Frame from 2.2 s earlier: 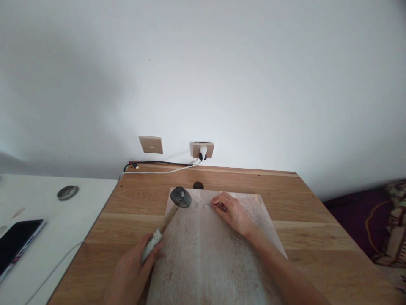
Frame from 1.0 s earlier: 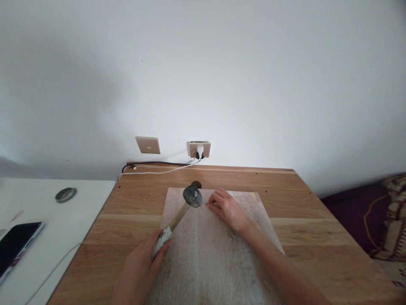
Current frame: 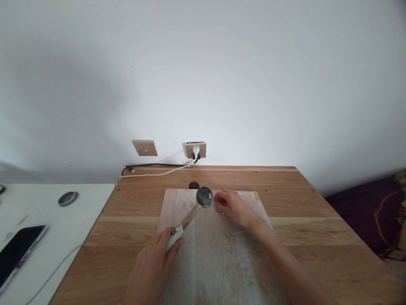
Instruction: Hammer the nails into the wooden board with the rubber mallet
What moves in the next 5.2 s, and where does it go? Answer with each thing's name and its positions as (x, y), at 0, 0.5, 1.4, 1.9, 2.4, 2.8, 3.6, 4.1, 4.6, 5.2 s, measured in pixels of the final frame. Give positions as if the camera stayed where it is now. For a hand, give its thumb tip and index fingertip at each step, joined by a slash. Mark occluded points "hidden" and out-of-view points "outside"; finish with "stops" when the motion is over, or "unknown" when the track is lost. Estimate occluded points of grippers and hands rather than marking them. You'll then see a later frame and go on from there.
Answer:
rubber mallet with white grip: (190, 217) (188, 214) (201, 214) (195, 216) (195, 216) (212, 214) (203, 214) (197, 216) (216, 212) (215, 214)
small metal nail: hidden hidden hidden hidden hidden hidden (226, 236) (226, 236) (226, 236) (237, 218)
left hand: (175, 240)/(177, 233) (175, 238)/(175, 231) (188, 235)/(188, 231) (183, 236)/(183, 231) (183, 237)/(185, 233) (199, 233)/(200, 231) (192, 235)/(193, 232) (186, 237)/(187, 233) (205, 231)/(204, 228) (205, 231)/(204, 229)
right hand: (220, 204)/(216, 205) (218, 205)/(215, 208) (227, 215)/(224, 210) (234, 205)/(231, 205) (227, 207)/(224, 205) (237, 211)/(233, 203) (242, 207)/(236, 208) (236, 206)/(229, 203) (237, 207)/(235, 195) (229, 246)/(224, 243)

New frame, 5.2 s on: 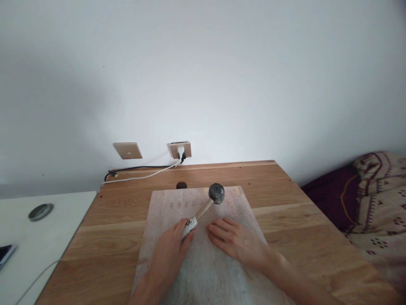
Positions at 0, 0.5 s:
small metal nail: (222, 213) (228, 201)
right hand: (215, 241)/(211, 239) (231, 203)/(226, 204)

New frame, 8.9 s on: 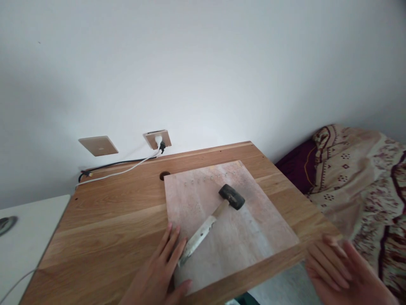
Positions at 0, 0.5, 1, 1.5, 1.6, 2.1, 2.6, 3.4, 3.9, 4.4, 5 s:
rubber mallet with white grip: (214, 218) (247, 204) (247, 203) (247, 203) (247, 203) (247, 203) (198, 232) (185, 238) (214, 243) (208, 248) (208, 248)
pale wooden board: (221, 218) (249, 205) (248, 204) (248, 204) (248, 204) (248, 204) (207, 228) (189, 231) stops
small metal nail: hidden hidden hidden hidden hidden hidden (238, 221) (207, 186) (209, 187) (205, 184) hidden
left hand: (186, 277)/(188, 238) (226, 263)/(224, 224) (223, 260)/(222, 226) (223, 259)/(223, 224) (223, 258)/(223, 224) (219, 257)/(219, 224) (159, 285)/(164, 246) (178, 257)/(179, 250) (214, 255)/(207, 252) (154, 201)/(158, 199) (147, 190)/(151, 199)
right hand: (326, 234)/(324, 247) (251, 223)/(240, 226) unknown

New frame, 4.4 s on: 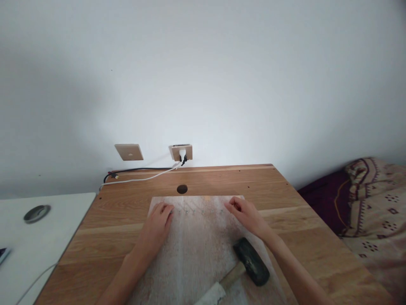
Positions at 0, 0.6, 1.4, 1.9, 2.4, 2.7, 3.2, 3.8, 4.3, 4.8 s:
bunch of small metal nails: hidden (163, 213) (169, 208) (170, 216) (170, 225) (172, 229) (177, 233) hidden hidden (210, 228)
left hand: (171, 213)/(175, 212) (167, 201)/(169, 211) (176, 195)/(176, 208) (190, 211)/(186, 216) (171, 213)/(173, 216) (169, 216)/(176, 217) (182, 220)/(186, 222) (198, 234)/(194, 239) (204, 246)/(210, 242) (145, 303)/(153, 267)
right hand: (225, 203)/(230, 211) (226, 196)/(228, 209) (204, 207)/(212, 214) (213, 194)/(213, 208) (192, 206)/(195, 209) (192, 208)/(194, 210) (175, 234)/(172, 238) (232, 217)/(240, 224) (264, 231)/(269, 235) (262, 245)/(259, 242)

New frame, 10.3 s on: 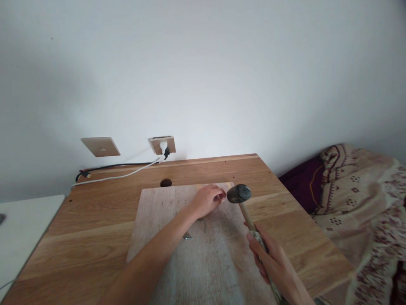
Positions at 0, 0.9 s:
left hand: (222, 200)/(225, 198) (200, 216)/(203, 214)

